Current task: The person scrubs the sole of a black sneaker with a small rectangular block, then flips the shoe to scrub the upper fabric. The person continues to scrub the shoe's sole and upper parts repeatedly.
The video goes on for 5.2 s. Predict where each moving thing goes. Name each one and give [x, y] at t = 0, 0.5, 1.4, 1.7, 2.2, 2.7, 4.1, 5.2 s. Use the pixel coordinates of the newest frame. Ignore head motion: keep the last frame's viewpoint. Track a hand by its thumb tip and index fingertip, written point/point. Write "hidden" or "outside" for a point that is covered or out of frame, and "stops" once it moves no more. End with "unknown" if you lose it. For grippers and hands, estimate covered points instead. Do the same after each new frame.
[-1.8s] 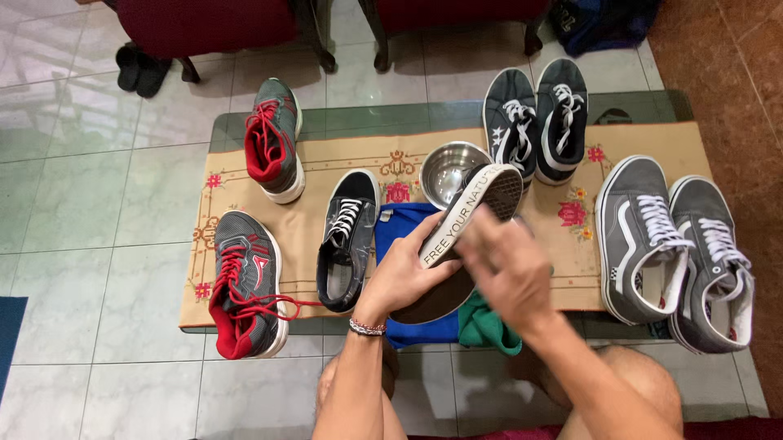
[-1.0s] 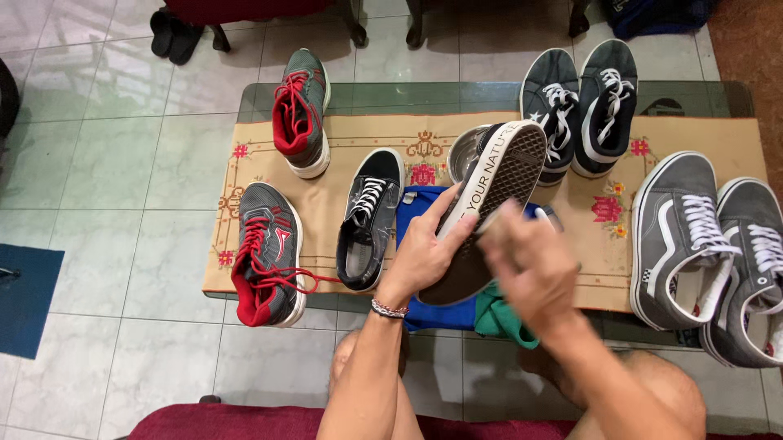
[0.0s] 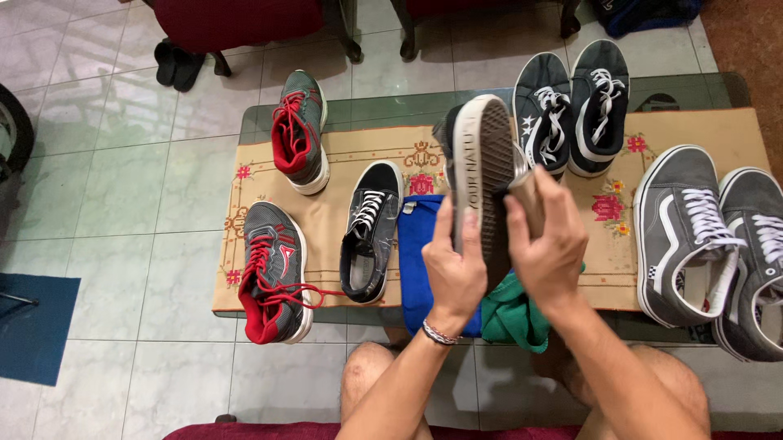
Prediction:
black sneaker with lettered white sole edge: [481, 183] [487, 180] [502, 186] [504, 197] [503, 197] [508, 210] [505, 213] [505, 197]
small rectangular wooden brush: [525, 198] [535, 187] [526, 196] [543, 184] [506, 218] [571, 177] [533, 188] [552, 160]
left hand: [469, 218]/[459, 189] [480, 230]/[470, 201] [483, 218]/[476, 192] [483, 218]/[477, 192] [477, 210]/[477, 188] [482, 214]/[485, 193] [483, 221]/[486, 200] [489, 226]/[488, 192]
right hand: [514, 200]/[534, 168] [522, 186]/[549, 155] [511, 208]/[537, 168] [532, 193]/[550, 157] [490, 224]/[505, 188] [558, 177]/[581, 144] [516, 201]/[538, 170] [552, 175]/[562, 142]

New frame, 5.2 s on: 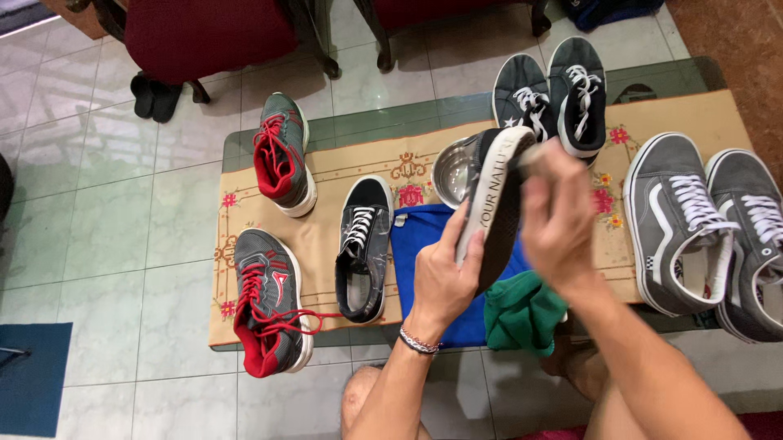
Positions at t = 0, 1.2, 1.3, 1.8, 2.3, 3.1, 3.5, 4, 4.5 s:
black sneaker with lettered white sole edge: [493, 205] [498, 205] [502, 207] [491, 203] [434, 198] [409, 194] [413, 189] stops
small rectangular wooden brush: [536, 165] [547, 187] [574, 157] [496, 212] [484, 205] [443, 246] [429, 274] [480, 218] [462, 247]
left hand: [480, 236]/[475, 201] [479, 241]/[476, 202] [479, 241]/[477, 203] [472, 233]/[471, 199] [397, 211]/[402, 193] [380, 204]/[374, 186] [380, 203]/[377, 189] stops
right hand: [538, 181]/[545, 146] [538, 195]/[560, 154] [572, 163]/[587, 124] [476, 233]/[488, 201] [479, 221]/[489, 178] [441, 270]/[440, 226] [428, 293]/[420, 256] [472, 230]/[485, 192] [449, 258]/[472, 220]

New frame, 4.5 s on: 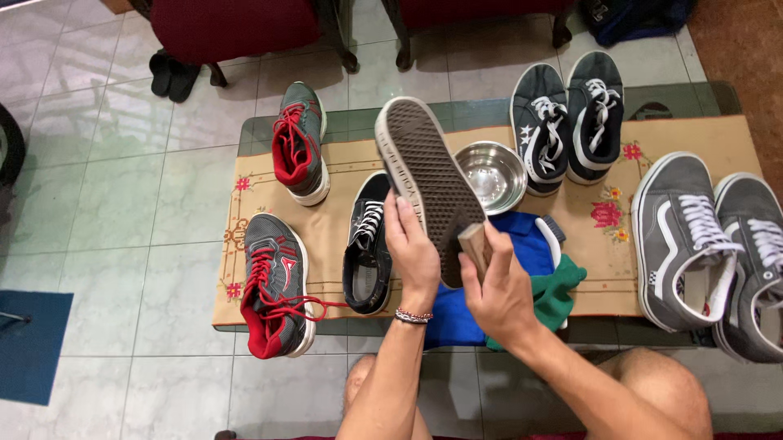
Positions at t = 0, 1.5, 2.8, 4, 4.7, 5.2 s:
black sneaker with lettered white sole edge: [433, 189] [462, 203] [488, 204] stops
small rectangular wooden brush: [475, 247] [505, 228] [522, 201] [528, 202] [539, 201] [510, 215]
left hand: [402, 202]/[399, 185] [438, 218]/[438, 197] [457, 209]/[463, 188] [454, 214]/[460, 192] [458, 213]/[464, 191] [461, 216]/[467, 196]
right hand: [461, 256]/[486, 221] [494, 233]/[516, 204] [511, 211]/[526, 175] [517, 213]/[532, 179] [526, 208]/[546, 173] [502, 236]/[513, 197]

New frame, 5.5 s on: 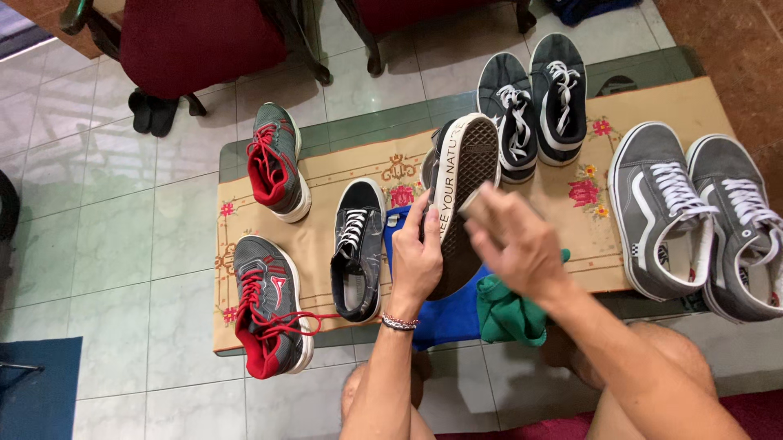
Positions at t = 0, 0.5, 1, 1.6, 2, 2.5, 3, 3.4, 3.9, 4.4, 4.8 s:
black sneaker with lettered white sole edge: [461, 202] [466, 203] [464, 201] [460, 200] [463, 192] [468, 181] [471, 172] [462, 186] [481, 215] [460, 217] [469, 224]
small rectangular wooden brush: [480, 209] [497, 197] [494, 193] [485, 197] [505, 181] [521, 177] [512, 195] [497, 201] [498, 191] [482, 202] [480, 201]
left hand: [432, 215]/[437, 193] [436, 216]/[441, 192] [433, 216]/[439, 193] [433, 218]/[437, 194] [436, 217]/[438, 190] [439, 216]/[441, 184] [447, 218]/[445, 186] [439, 215]/[438, 184] [450, 216]/[456, 197] [431, 207]/[441, 197] [443, 211]/[453, 203]
right hand: [474, 227]/[480, 189] [490, 208]/[503, 173] [486, 204]/[501, 170] [479, 210]/[490, 176] [494, 191]/[510, 156] [516, 178]/[526, 153] [505, 186]/[515, 173] [491, 194]/[501, 185] [485, 193]/[509, 163] [472, 213]/[490, 179] [470, 208]/[488, 175]

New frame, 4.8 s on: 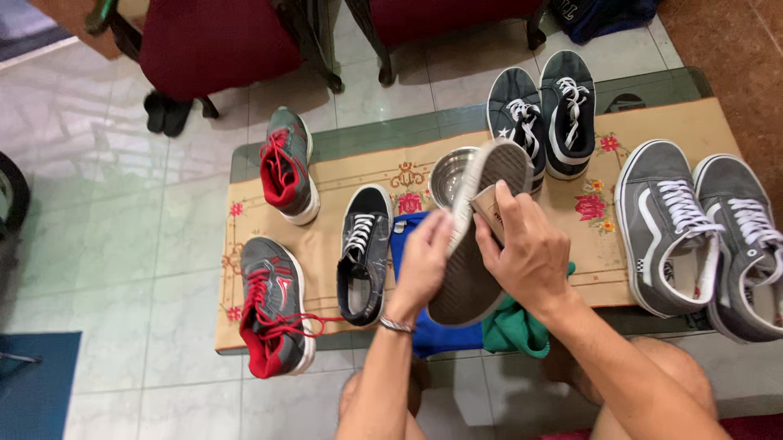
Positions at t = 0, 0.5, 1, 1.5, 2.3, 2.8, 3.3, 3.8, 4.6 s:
black sneaker with lettered white sole edge: [477, 232] [477, 237] [464, 234] [461, 233] [469, 233] [482, 231] [490, 251] [484, 249] [477, 218]
small rectangular wooden brush: [489, 210] [488, 212] [487, 215] [493, 215] [486, 231] [498, 206] [500, 214] [503, 214] [511, 210]
left hand: [452, 219]/[461, 212] [456, 222]/[465, 212] [444, 224]/[449, 215] [441, 222]/[447, 209] [443, 224]/[452, 212] [452, 224]/[459, 214] [467, 237]/[478, 224] [462, 238]/[471, 226] [441, 215]/[452, 203]
right hand: [479, 216]/[498, 185] [476, 216]/[492, 189] [477, 223]/[494, 194] [483, 221]/[502, 188] [476, 240]/[494, 206] [487, 217]/[509, 181] [489, 223]/[508, 191] [490, 220]/[510, 191] [500, 216]/[522, 183]

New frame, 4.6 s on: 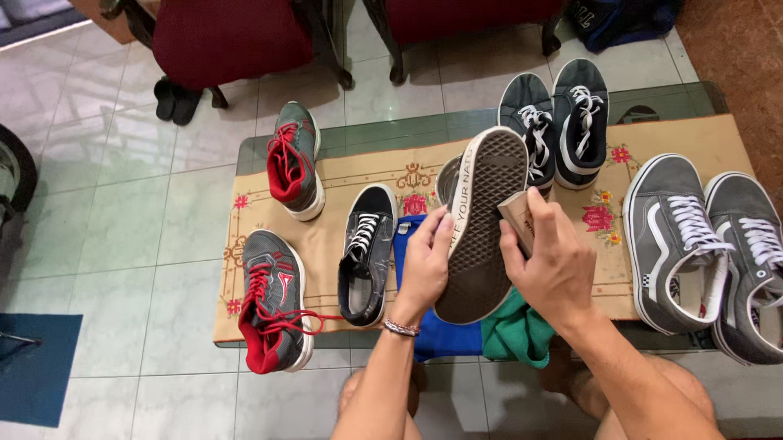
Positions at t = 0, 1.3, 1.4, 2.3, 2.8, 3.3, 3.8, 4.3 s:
black sneaker with lettered white sole edge: [482, 224] [453, 201] [454, 202] [455, 217] [449, 217] [439, 216] [440, 210] [454, 210]
small rectangular wooden brush: [517, 218] [493, 225] [479, 235] [470, 275] [472, 247] [485, 237] [463, 252] [447, 281]
left hand: [445, 219]/[457, 206] [419, 210]/[423, 193] [417, 207]/[425, 190] [426, 204]/[445, 201] [429, 199]/[457, 215] [425, 196]/[448, 216] [420, 194]/[448, 206] [431, 199]/[456, 208]
right hand: [506, 223]/[530, 191] [483, 235]/[495, 199] [471, 249]/[480, 212] [458, 284]/[462, 246] [468, 263]/[469, 223] [473, 243]/[482, 205] [458, 269]/[465, 231] [438, 292]/[439, 253]

